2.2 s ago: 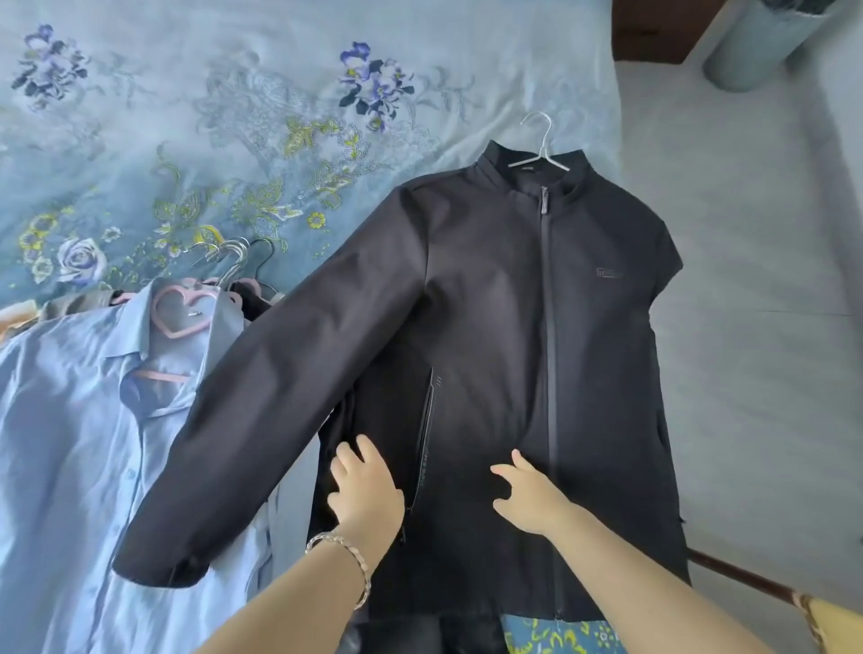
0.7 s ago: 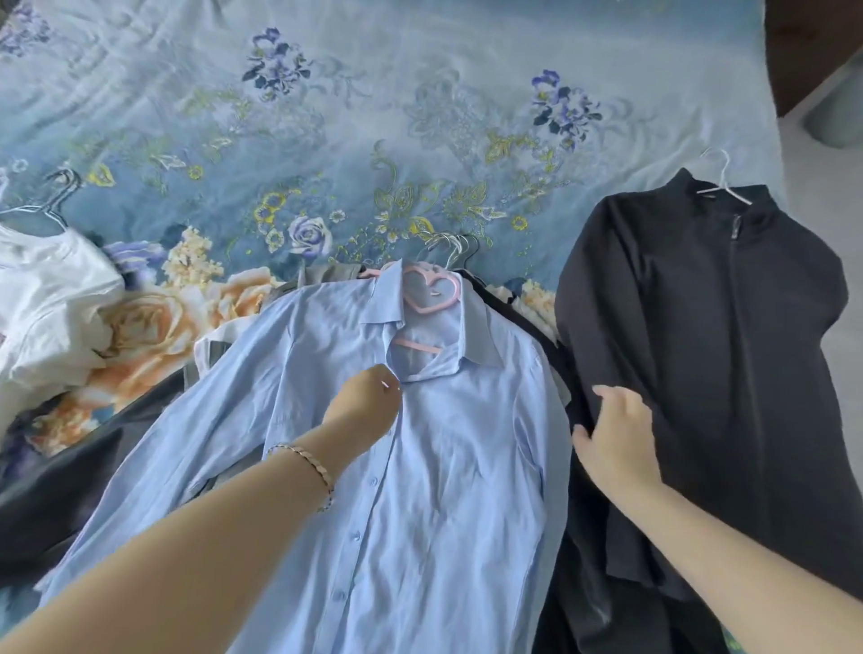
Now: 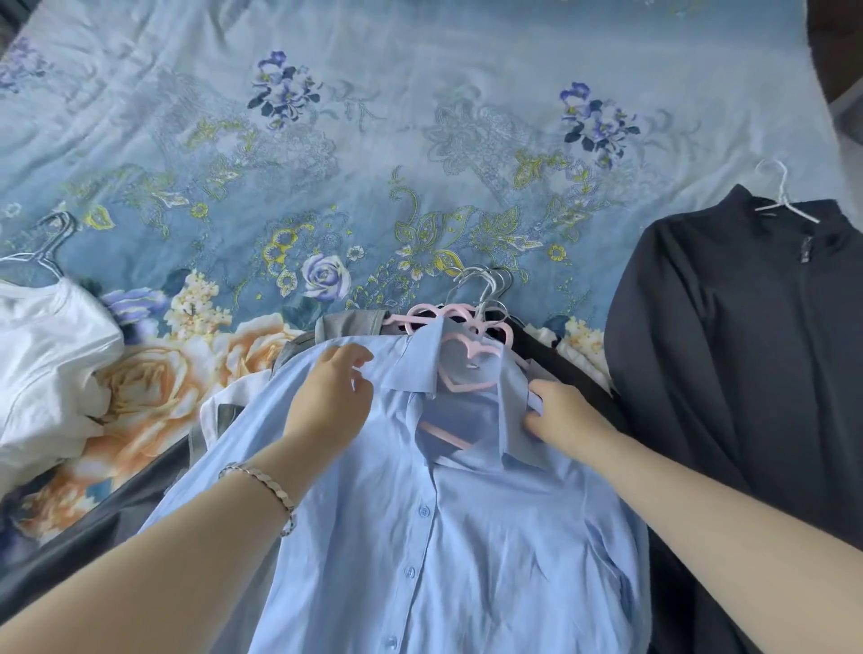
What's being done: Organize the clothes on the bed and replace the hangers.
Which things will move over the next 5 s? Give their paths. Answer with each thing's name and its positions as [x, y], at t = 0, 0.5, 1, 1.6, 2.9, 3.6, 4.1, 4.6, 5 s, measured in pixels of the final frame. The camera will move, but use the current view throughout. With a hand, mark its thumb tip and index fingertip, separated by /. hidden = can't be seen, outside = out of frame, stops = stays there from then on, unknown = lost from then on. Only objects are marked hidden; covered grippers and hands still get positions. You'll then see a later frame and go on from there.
light blue button-up shirt on pink heart hanger: [431, 519] outside hidden hidden outside [296, 628] outside outside hidden
gray scoop-neck T-shirt on pink bow hanger: [344, 328] [344, 328] [344, 328] [344, 328] [459, 485] [458, 473] [445, 489] outside hidden
left hand: [354, 374]/[366, 352] [363, 474]/[334, 423] unknown
right hand: [530, 415]/[544, 410] [571, 522]/[571, 566] unknown

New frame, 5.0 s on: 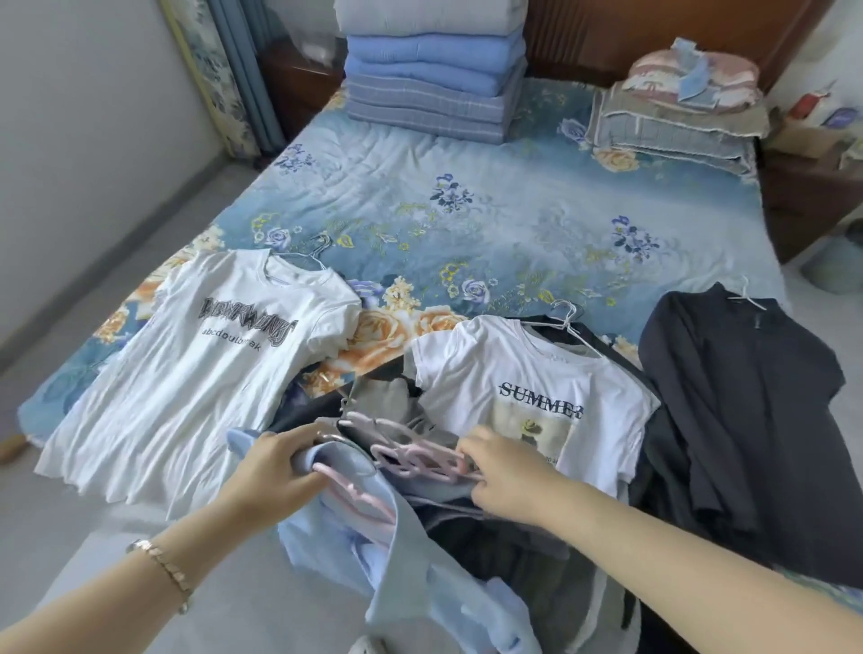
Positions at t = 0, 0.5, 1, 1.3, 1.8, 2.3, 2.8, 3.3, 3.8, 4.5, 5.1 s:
light blue button-up shirt on pink heart hanger: [391, 560] [368, 628] [419, 583] [439, 568] [450, 558] [375, 567] outside outside [254, 461] [321, 401] [365, 502]
gray scoop-neck T-shirt on pink bow hanger: [472, 526] [504, 534] [568, 534] [576, 520] [603, 522] [507, 443] outside [63, 503] [368, 387] [386, 394] [386, 394]
olive-gray garment on pink heart hanger: [519, 580] [516, 642] [616, 653] [625, 633] [638, 633] [588, 597] outside [246, 632] [422, 457] [438, 457] [438, 457]
left hand: [314, 474]/[341, 463] [364, 536]/[357, 412] [419, 467]/[401, 415] [433, 455]/[410, 411] [447, 433]/[420, 409] [280, 435]/[269, 403] outside outside [183, 381]/[185, 385] [299, 324]/[280, 329] [393, 385]/[351, 358]
right hand: [478, 477]/[461, 472] [575, 512]/[573, 510] [597, 502]/[543, 462] [600, 477]/[576, 475] [616, 469]/[646, 482] [539, 278]/[608, 305] unknown

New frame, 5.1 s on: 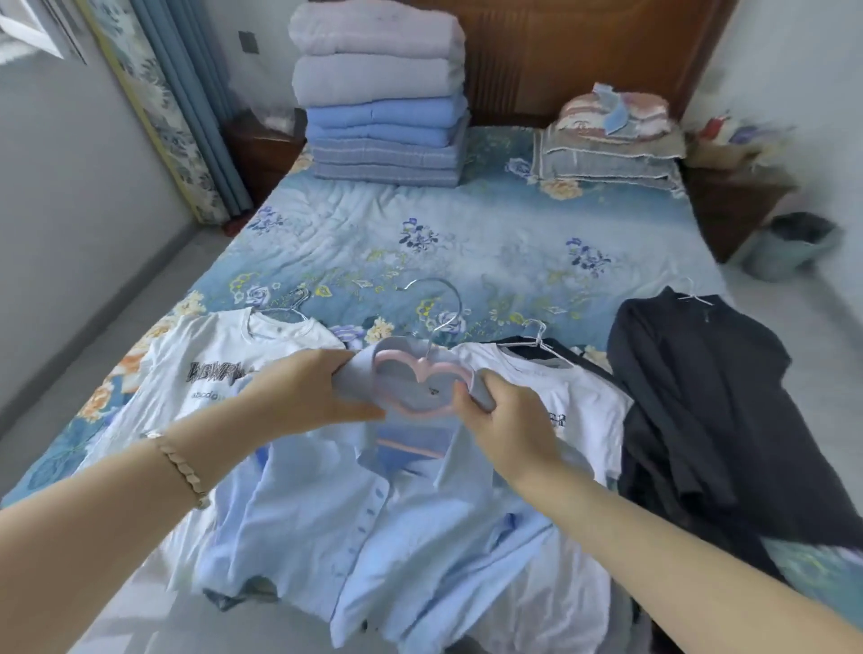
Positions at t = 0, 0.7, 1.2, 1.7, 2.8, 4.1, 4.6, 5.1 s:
light blue button-up shirt on pink heart hanger: [378, 519] outside [815, 544] [777, 552] [720, 452] [720, 452] [720, 452] hidden
white SUMMER T-shirt on wire hanger: [553, 492] [553, 492] [553, 492] [553, 492] [502, 483] [628, 353] [532, 418] outside
left hand: [390, 410]/[351, 392] outside [732, 424]/[731, 412] [676, 439]/[673, 429] [546, 401]/[550, 404] [613, 291]/[591, 229] [306, 341]/[304, 355] outside
right hand: [453, 387]/[486, 417] outside outside [763, 450]/[747, 446] [588, 387]/[595, 380] [790, 238]/[770, 242] [796, 282]/[775, 345] outside

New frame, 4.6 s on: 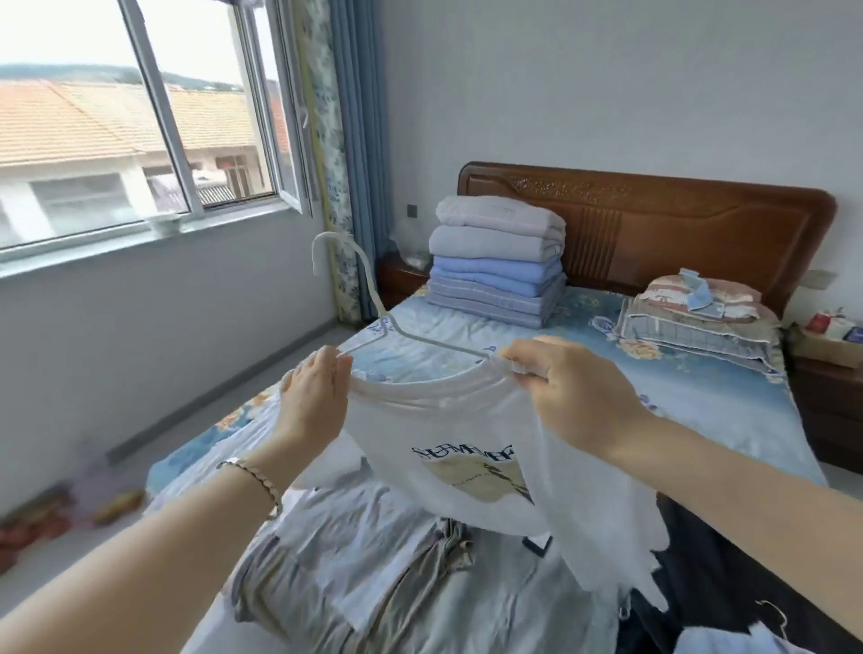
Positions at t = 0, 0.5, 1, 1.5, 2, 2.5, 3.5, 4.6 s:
white SUMMER T-shirt on wire hanger: [479, 472] [224, 566] [189, 501] [263, 451] [313, 464] [317, 475] [238, 395] [77, 366]
white T-shirt with dark lettering on hanger: [222, 465] [222, 465] [222, 465] [222, 465] [222, 465] [222, 465] [237, 316] [113, 319]
left hand: [345, 354]/[345, 366] [67, 378]/[64, 404] [110, 329]/[106, 342] [260, 348]/[259, 353] [329, 378]/[333, 381] [332, 399]/[336, 380] [219, 296]/[222, 296] [28, 204]/[40, 210]
right hand: [510, 359]/[487, 377] [197, 419]/[193, 429] [206, 362]/[196, 366] [309, 373]/[304, 371] [375, 403]/[375, 404] [381, 415]/[394, 414] [248, 321]/[254, 315] [113, 278]/[128, 280]

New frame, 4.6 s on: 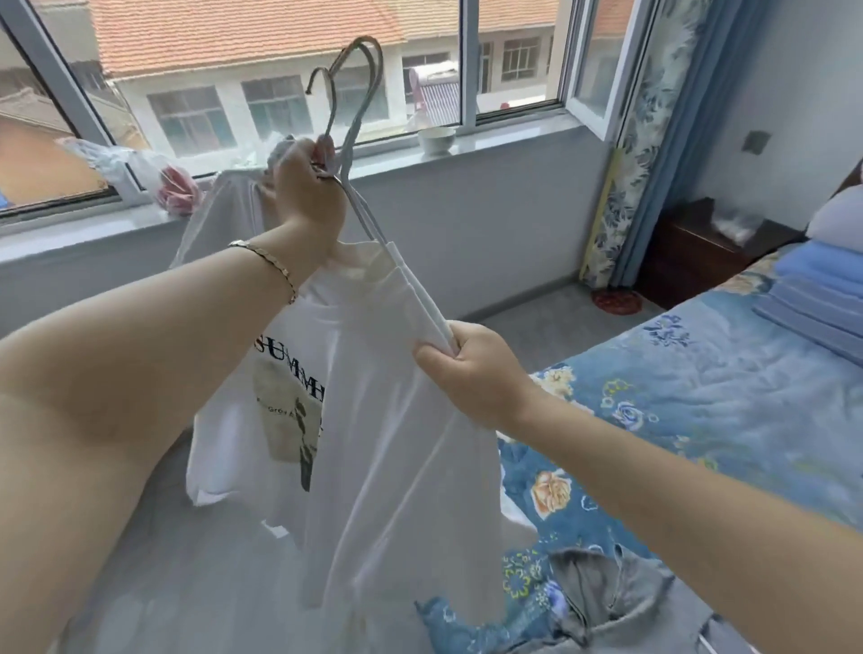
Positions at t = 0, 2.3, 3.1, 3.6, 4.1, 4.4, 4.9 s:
gray scoop-neck T-shirt on pink bow hanger: [634, 614] [634, 614] [634, 614] [634, 614] [634, 614] outside outside
white SUMMER T-shirt on wire hanger: [337, 418] [471, 446] stops
left hand: [317, 151]/[330, 169] outside outside outside outside [746, 641]/[747, 625] [765, 636]/[761, 634]
right hand: [420, 345]/[449, 367] outside outside outside outside outside outside

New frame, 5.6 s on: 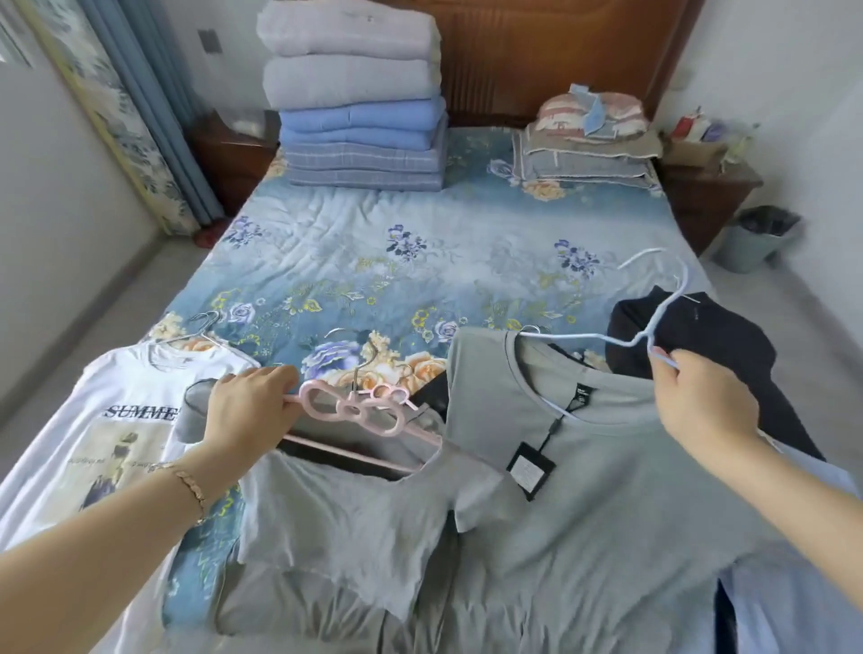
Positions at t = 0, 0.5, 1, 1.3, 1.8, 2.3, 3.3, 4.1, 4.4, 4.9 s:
gray scoop-neck T-shirt on pink bow hanger: [357, 506] outside outside outside [284, 522] [336, 461] [265, 473] [217, 526] [219, 556] outside
olive-gray garment on pink heart hanger: [337, 607] [337, 607] [337, 607] [337, 607] [337, 607] [426, 443] [382, 455] [307, 441] [216, 609] [98, 579]
gray-green T-shirt with black tag on blue hanger: [593, 512] outside outside outside [334, 479] [354, 450] [328, 468] [298, 454] [279, 460] [87, 615]
left hand: [299, 400]/[286, 405] [297, 441]/[292, 420] [162, 520]/[194, 497] [59, 598]/[106, 534] [284, 424]/[259, 417] [325, 390]/[311, 391] [244, 389]/[238, 389] [192, 388]/[168, 341] [172, 427]/[175, 401] outside
right hand: [660, 344]/[678, 389] [385, 552]/[450, 593] outside outside/[92, 620] [295, 442]/[302, 439] [404, 415]/[424, 405] [319, 377]/[314, 394] [289, 405]/[297, 408] [272, 418]/[271, 417] outside

